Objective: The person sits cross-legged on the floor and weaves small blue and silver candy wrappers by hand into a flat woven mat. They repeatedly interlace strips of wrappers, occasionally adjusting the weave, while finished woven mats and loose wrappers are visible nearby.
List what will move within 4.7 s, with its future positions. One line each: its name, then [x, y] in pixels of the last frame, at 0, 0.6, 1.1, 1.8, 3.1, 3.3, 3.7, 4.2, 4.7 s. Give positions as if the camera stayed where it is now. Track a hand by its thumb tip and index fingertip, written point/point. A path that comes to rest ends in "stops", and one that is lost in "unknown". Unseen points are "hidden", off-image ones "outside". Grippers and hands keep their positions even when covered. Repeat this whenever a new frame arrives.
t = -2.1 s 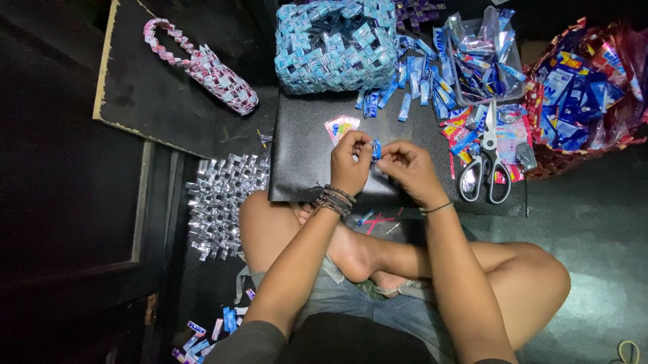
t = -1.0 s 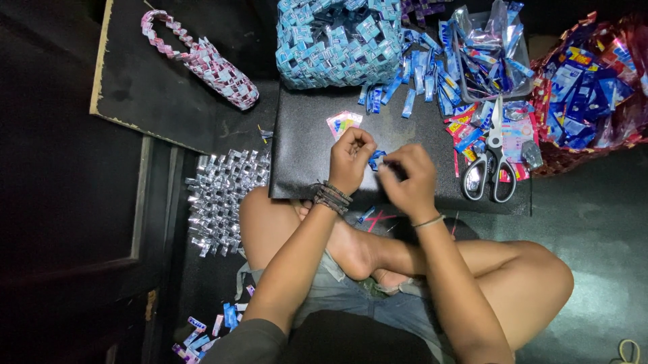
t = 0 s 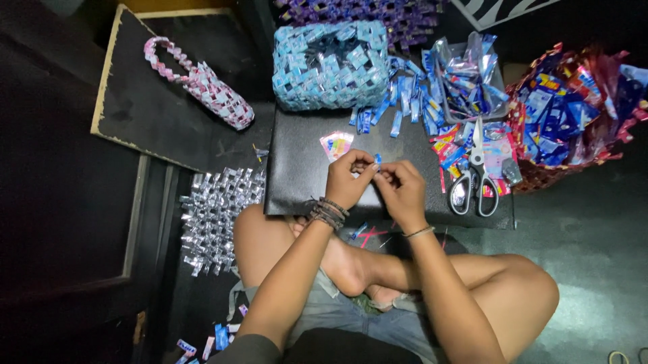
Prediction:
left hand: [375, 166]/[372, 160] [369, 164]/[369, 158] [379, 170]/[377, 171] [376, 173]/[376, 173] [372, 174]/[374, 175] [375, 175]/[375, 175] [372, 174]/[373, 175] [370, 178]/[369, 179] [367, 178]/[369, 178]
right hand: [376, 174]/[380, 168] [382, 170]/[380, 169] [384, 174]/[382, 175] [382, 176]/[385, 178] [382, 177]/[388, 179] [384, 176]/[387, 178] [381, 178]/[385, 181] [387, 175]/[388, 179] [380, 176]/[378, 179]

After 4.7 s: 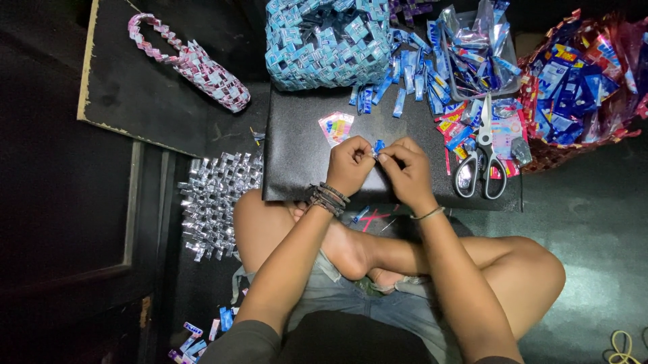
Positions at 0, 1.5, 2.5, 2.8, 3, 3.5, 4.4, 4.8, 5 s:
left hand: [368, 157]/[370, 157] [373, 146]/[374, 148] [372, 146]/[375, 147] [375, 146]/[377, 147] [373, 148]/[375, 149] [366, 142]/[371, 148] [371, 147]/[376, 155] [375, 148]/[377, 149] [377, 149]/[376, 147]
right hand: [381, 154]/[379, 158] [384, 150]/[384, 153] [385, 152]/[383, 154] [382, 154]/[379, 156] [378, 159]/[378, 160] [382, 152]/[384, 155] [386, 150]/[385, 151] [391, 151]/[392, 154] [384, 153]/[387, 156]

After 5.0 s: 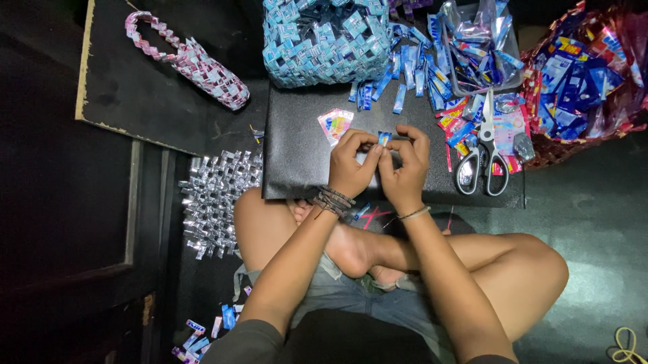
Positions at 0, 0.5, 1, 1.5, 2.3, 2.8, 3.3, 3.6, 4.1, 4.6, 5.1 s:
left hand: [378, 144]/[378, 142] [373, 139]/[377, 143] [373, 142]/[373, 144] [373, 146]/[373, 148] [366, 149]/[367, 149] [363, 144]/[366, 147] [370, 141]/[372, 143] [370, 137]/[374, 142] [369, 136]/[373, 142] [382, 144]/[382, 141] [372, 136]/[377, 141]
right hand: [386, 148]/[389, 151] [381, 149]/[385, 152] [383, 151]/[388, 156] [385, 151]/[384, 155] [377, 151]/[379, 155] [390, 140]/[388, 144] [377, 146]/[380, 143] [376, 149]/[380, 147] [382, 145]/[383, 144] [394, 130]/[393, 134] [387, 134]/[386, 142]

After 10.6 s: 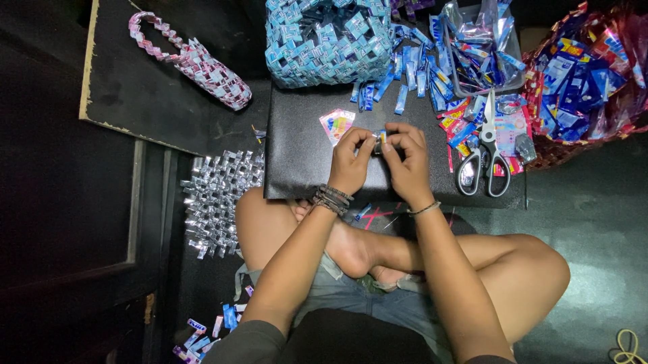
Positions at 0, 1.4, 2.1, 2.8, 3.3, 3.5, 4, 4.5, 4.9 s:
left hand: [371, 137]/[374, 141] [379, 155]/[379, 152] [379, 146]/[378, 153] [383, 145]/[380, 152] [383, 149]/[384, 152] [386, 152]/[386, 152] [374, 143]/[377, 150] [373, 141]/[376, 144] [382, 147]/[381, 152]
right hand: [385, 144]/[385, 148] [393, 137]/[392, 150] [396, 137]/[392, 151] [399, 137]/[396, 148] [388, 144]/[393, 146] [391, 144]/[396, 147] [398, 145]/[400, 153] [381, 148]/[391, 148] [394, 148]/[396, 152]

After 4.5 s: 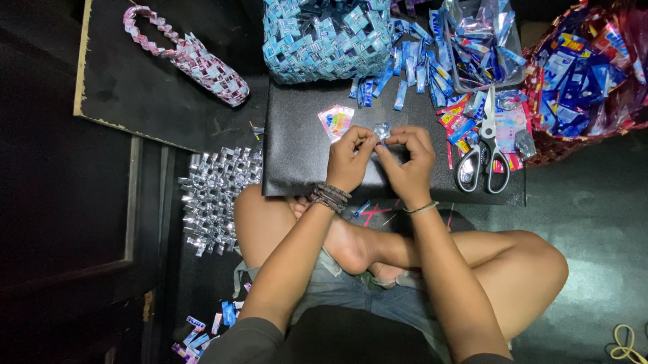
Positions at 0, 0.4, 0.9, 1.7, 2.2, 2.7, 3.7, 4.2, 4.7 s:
small blue and silver wrapper: [382, 132] [385, 137] [381, 131] [380, 137] [380, 137] [381, 137] [388, 138] [385, 145] [388, 139]
left hand: [371, 137]/[374, 140] [381, 143]/[380, 148] [372, 137]/[375, 140] [373, 138]/[374, 145] [371, 137]/[371, 143] [379, 140]/[376, 147] [383, 144]/[382, 145] [377, 138]/[378, 145] [381, 143]/[382, 145]
right hand: [379, 144]/[389, 143] [393, 144]/[394, 148] [391, 138]/[392, 138] [387, 143]/[387, 147] [400, 141]/[399, 144] [385, 142]/[389, 146] [392, 142]/[395, 144] [395, 145]/[396, 152] [389, 144]/[392, 145]

